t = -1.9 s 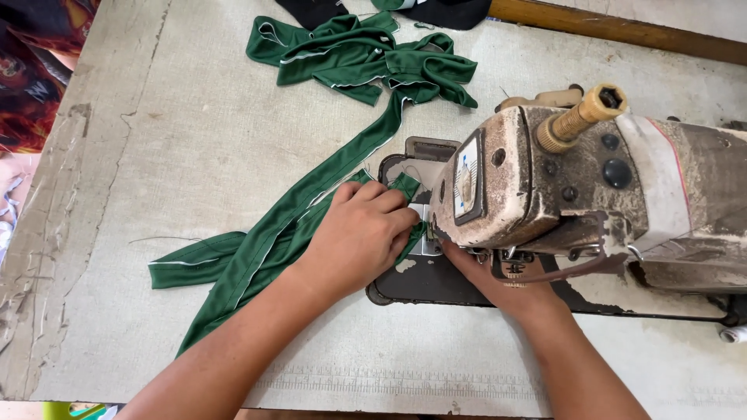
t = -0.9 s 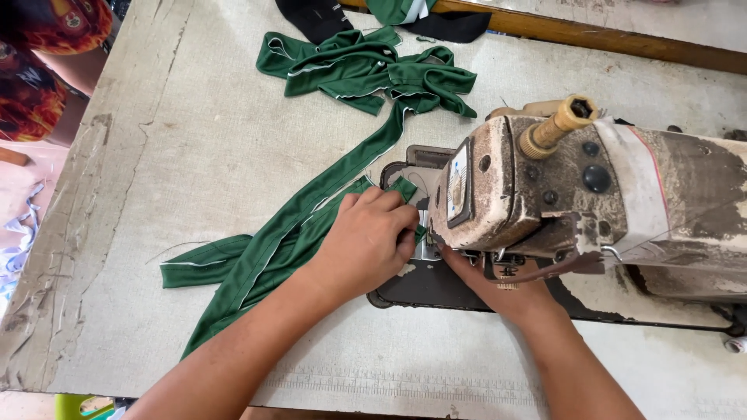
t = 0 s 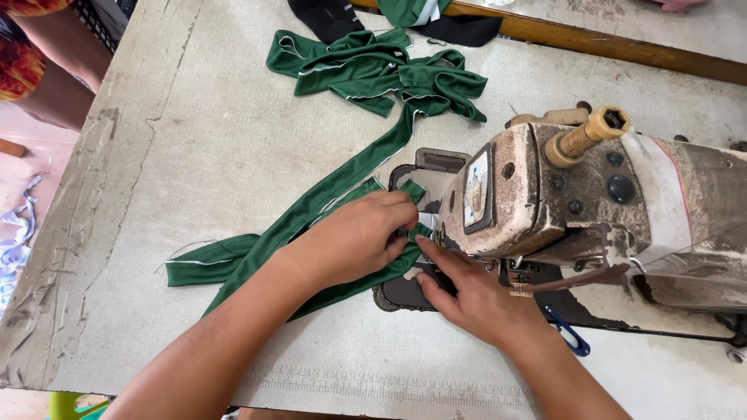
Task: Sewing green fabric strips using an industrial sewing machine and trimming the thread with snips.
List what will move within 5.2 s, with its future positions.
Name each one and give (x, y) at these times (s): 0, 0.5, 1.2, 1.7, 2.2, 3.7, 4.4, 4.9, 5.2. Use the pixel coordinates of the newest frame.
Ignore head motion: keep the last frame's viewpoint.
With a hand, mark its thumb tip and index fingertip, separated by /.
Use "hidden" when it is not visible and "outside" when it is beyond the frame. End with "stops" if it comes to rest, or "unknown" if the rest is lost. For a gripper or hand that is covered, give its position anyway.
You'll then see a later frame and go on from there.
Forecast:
green fabric strip with white edge: (368, 281) (398, 265) (418, 235) (426, 239) (427, 229) (282, 307) (277, 311) stops
left hand: (401, 237)/(404, 236) (395, 249)/(407, 245) (416, 268)/(415, 245) (418, 262)/(424, 234) (417, 262)/(427, 241) (422, 268)/(431, 253) (422, 270)/(430, 255) (421, 270)/(434, 255) (427, 276)/(439, 257)
right hand: (422, 286)/(419, 240) (426, 285)/(425, 239) (442, 274)/(449, 264) (454, 258)/(455, 234) (455, 257)/(451, 229) (453, 259)/(450, 247) (454, 264)/(455, 256) (460, 259)/(461, 258) (542, 308)/(539, 283)

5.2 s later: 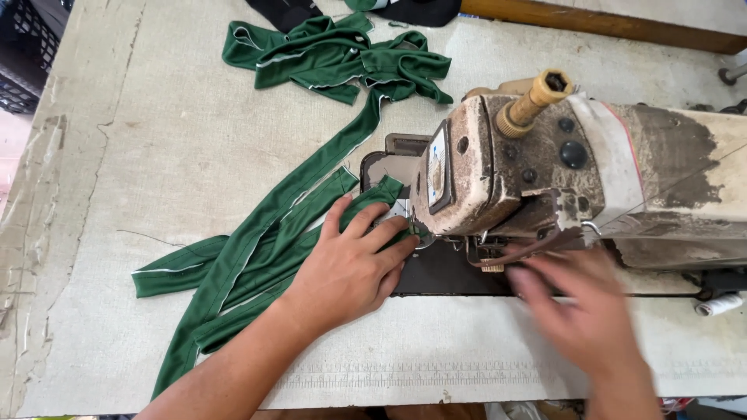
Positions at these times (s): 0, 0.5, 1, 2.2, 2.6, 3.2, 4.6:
left hand: (404, 262)/(415, 242) (404, 262)/(414, 243) (405, 267)/(415, 247) (402, 256)/(409, 240) (398, 251)/(406, 236) (389, 251)/(402, 237) (387, 246)/(400, 230)
right hand: (518, 283)/(514, 259) (657, 298)/(670, 277) (520, 259)/(522, 242) (503, 219)/(475, 210) (438, 245)/(437, 217) (670, 297)/(712, 275) (673, 313)/(700, 290)

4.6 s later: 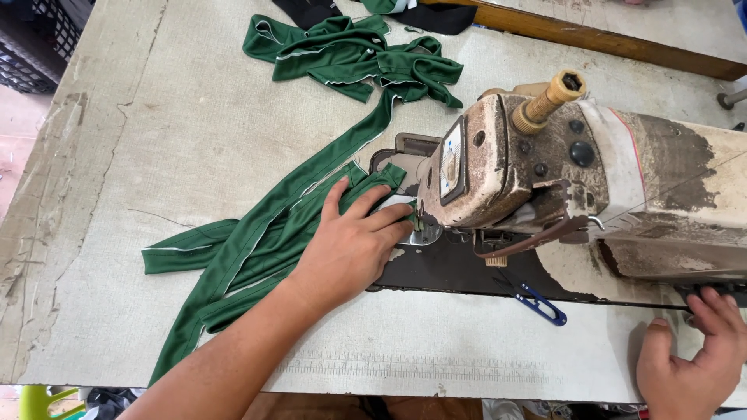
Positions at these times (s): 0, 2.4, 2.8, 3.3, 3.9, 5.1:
blue thread snips: (536, 302) (536, 302) (530, 297) outside outside outside
chain of green fabric strips: (338, 149) (353, 83) (193, 129) (166, 241) (176, 258) (69, 380)
green fabric strip with white edge: (251, 299) (333, 248) stops
left hand: (394, 240)/(408, 226) (345, 121)/(350, 112) outside/(31, 161) outside outside outside
right hand: (667, 322)/(694, 301) (620, 317)/(625, 287) (549, 300)/(543, 287) outside/(290, 393) outside outside

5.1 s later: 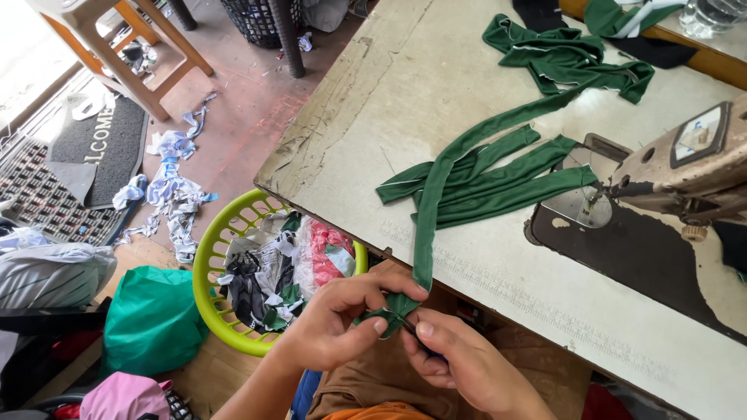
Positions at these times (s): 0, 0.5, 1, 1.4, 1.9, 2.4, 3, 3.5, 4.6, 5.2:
blue thread snips: (411, 328) (409, 326) (492, 333) (497, 303) (401, 246) (391, 266) (464, 325) (487, 317) (461, 277) (346, 249)
chain of green fabric strips: (449, 157) (453, 160) (347, 192) (481, 133) (465, 135) (450, 148) (487, 128) (384, 185) (430, 138) (399, 150)
left hand: (387, 321)/(376, 330) (393, 318)/(376, 325) (123, 271)/(107, 279) (345, 188)/(335, 180) (337, 233)/(331, 235) (299, 281)/(298, 278) (428, 149)/(418, 145) (403, 377)/(406, 383) (354, 199)/(346, 208) (317, 272)/(322, 259)
right hand: (418, 323)/(410, 352) (421, 327)/(422, 355) (500, 320)/(475, 338) (505, 312)/(487, 318) (396, 257)/(409, 240) (381, 277)/(392, 267) (444, 326)/(449, 315) (440, 322)/(470, 329) (449, 289)/(456, 283) (338, 259)/(354, 259)

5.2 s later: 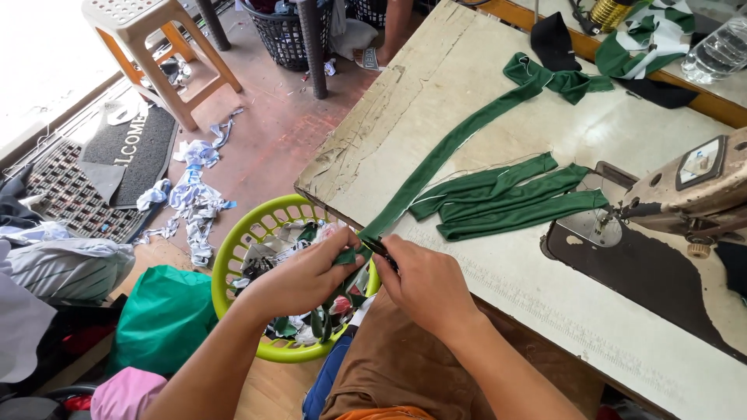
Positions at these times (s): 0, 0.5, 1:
blue thread snips: (379, 250) (562, 286) (569, 301)
chain of green fabric strips: (434, 163) (457, 153) (435, 174)
left hand: (356, 266)/(359, 257) (357, 123)/(346, 123) (376, 239)/(374, 240)
right hand: (374, 256)/(387, 259) (545, 285)/(544, 285) (556, 301)/(561, 299)

